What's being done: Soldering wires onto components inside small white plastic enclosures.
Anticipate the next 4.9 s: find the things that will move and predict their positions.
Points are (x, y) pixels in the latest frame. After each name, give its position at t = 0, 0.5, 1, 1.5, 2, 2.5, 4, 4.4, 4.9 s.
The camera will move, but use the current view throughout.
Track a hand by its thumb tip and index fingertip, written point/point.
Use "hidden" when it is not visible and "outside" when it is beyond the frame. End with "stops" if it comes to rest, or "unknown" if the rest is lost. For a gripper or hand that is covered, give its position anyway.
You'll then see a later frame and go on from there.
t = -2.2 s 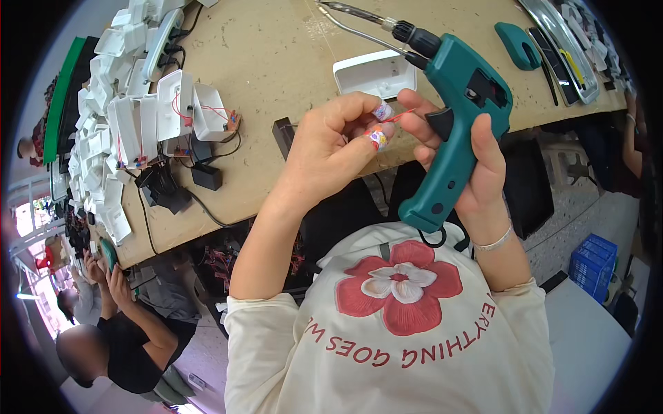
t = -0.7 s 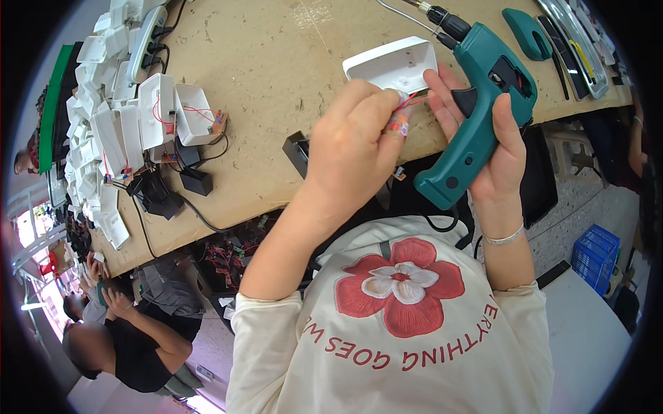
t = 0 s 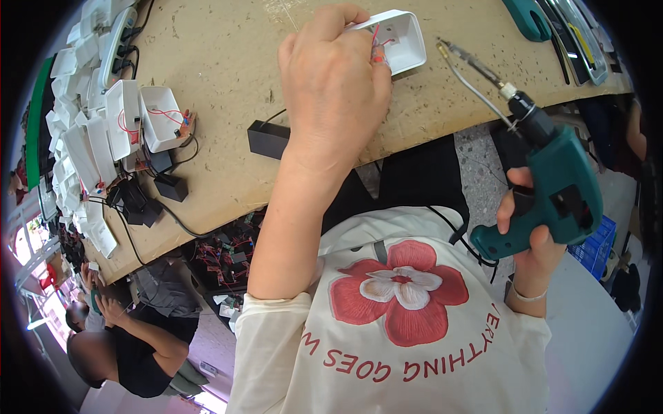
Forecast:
green soldering gun: (559, 186) (533, 160) (534, 151) (535, 149) (530, 153) (531, 152) (551, 173) (574, 181) (574, 152)
right hand: (546, 233)/(534, 158) (507, 209)/(508, 143) (502, 205)/(513, 134) (499, 205)/(518, 137) (492, 208)/(510, 154) (495, 207)/(514, 135) (517, 229)/(529, 147) (542, 244)/(543, 156) (577, 216)/(535, 119)

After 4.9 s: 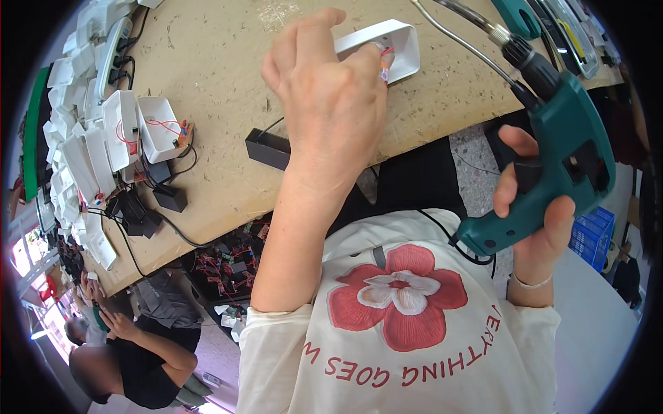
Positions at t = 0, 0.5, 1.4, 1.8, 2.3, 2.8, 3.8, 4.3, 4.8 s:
green soldering gun: (568, 145) (500, 79) (498, 75) (569, 162) (540, 144) (533, 135) stops
left hand: (382, 63)/(377, 52) (375, 91)/(394, 71) (362, 65)/(361, 50) (365, 60)/(362, 46) (389, 50)/(383, 45) (372, 51)/(366, 46) (367, 48)/(368, 43) (382, 37)/(377, 38) (389, 38)/(382, 37)
right hand: (573, 206)/(528, 116) (529, 97)/(455, 51) (521, 78)/(462, 42) (560, 221)/(536, 133) (516, 197)/(512, 132) (508, 185)/(504, 133) (497, 194)/(511, 135) (500, 195)/(514, 122) (504, 195)/(518, 122)

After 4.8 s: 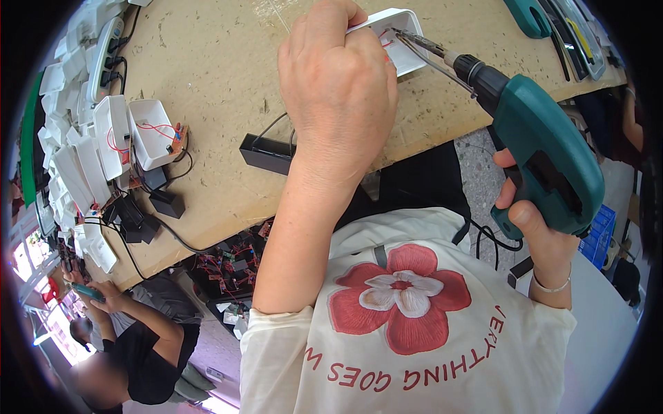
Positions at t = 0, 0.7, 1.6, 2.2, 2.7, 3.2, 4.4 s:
green soldering gun: (547, 150) (546, 148) (569, 166) (562, 162) (584, 174) (582, 159) (541, 92)
white plastic enclosure: (391, 39) (390, 39) (382, 33) (382, 32) (370, 28) (122, 136) (95, 222)
black battery with circuit board and red wires: (266, 153) (266, 153) (257, 152) (261, 149) (285, 143) (207, 228) hidden
left hand: (396, 35)/(389, 34) (396, 33)/(390, 34) (363, 37)/(358, 39) (364, 42)/(358, 37) (382, 83)/(333, 17) (140, 181)/(95, 155) (67, 217)/(47, 224)
right hand: (514, 209)/(530, 128) (511, 208)/(525, 127) (535, 229)/(537, 143) (529, 223)/(530, 146) (560, 234)/(556, 151) (561, 205)/(559, 133) (554, 125)/(503, 71)

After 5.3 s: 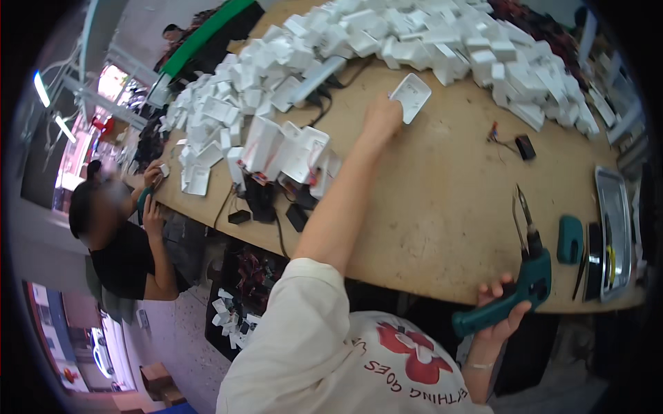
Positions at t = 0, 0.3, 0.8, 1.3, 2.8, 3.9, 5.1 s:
green soldering gun: (531, 282) (535, 290) (545, 290) (545, 290) (525, 275) (517, 355) (501, 338)
white plastic enclosure: (410, 98) (458, 205) (469, 230) (469, 230) (469, 230) (478, 242) (481, 241)
black battery with circuit board and red wires: (524, 148) (524, 148) (524, 148) (525, 147) (397, 236) (394, 241) (398, 242)
left hand: (389, 101)/(390, 98) (433, 198)/(439, 184) (474, 145)/(484, 126) (506, 131)/(510, 121) (452, 265)/(456, 256) (465, 247)/(467, 239) (469, 247)/(469, 241)
right hand: (527, 310)/(516, 274) (532, 315)/(527, 274) (541, 313)/(534, 278) (538, 318)/(530, 281) (527, 288)/(516, 252) (494, 372)/(515, 335) (470, 350)/(497, 325)

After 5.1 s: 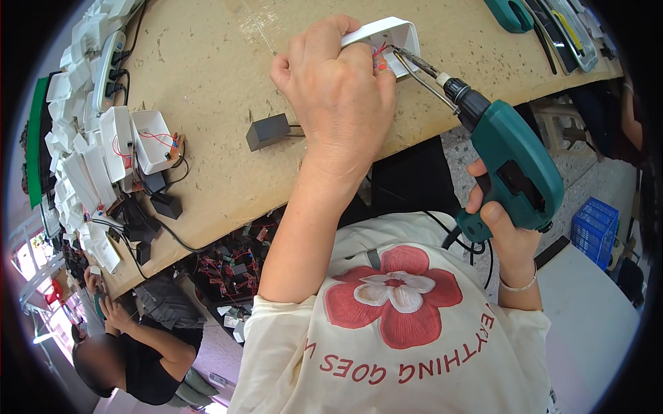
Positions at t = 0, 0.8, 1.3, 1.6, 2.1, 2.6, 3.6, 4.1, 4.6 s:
green soldering gun: (516, 164) (516, 155) (515, 156) (517, 156) (520, 159) hidden (536, 179) (562, 184) (516, 92)
left hand: (374, 67)/(366, 59) (370, 66)/(365, 56) (370, 65)/(365, 56) (372, 65)/(364, 56) (376, 66)/(370, 57) (378, 63)/(372, 50) (383, 61)/(372, 50) (380, 73)/(374, 62) (388, 104)/(392, 87)

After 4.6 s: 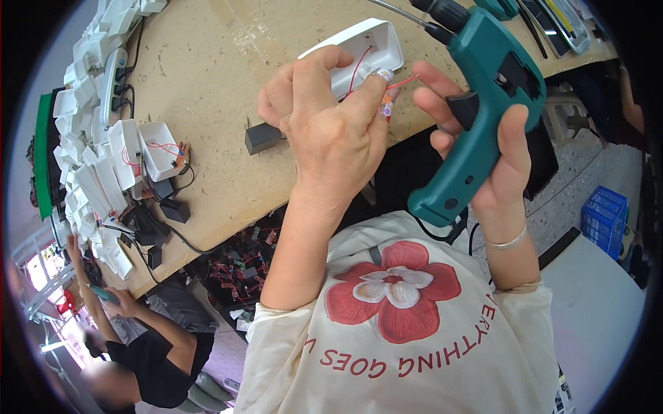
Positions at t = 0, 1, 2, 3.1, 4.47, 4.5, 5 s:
green soldering gun: (497, 78) (553, 146) (513, 133) stops
left hand: (376, 103)/(377, 87) (355, 69)/(349, 60) stops
right hand: (529, 108)/(455, 52) (546, 202)/(514, 122) (487, 176)/(483, 123) (480, 177)/(485, 147) (479, 184)/(489, 125) stops

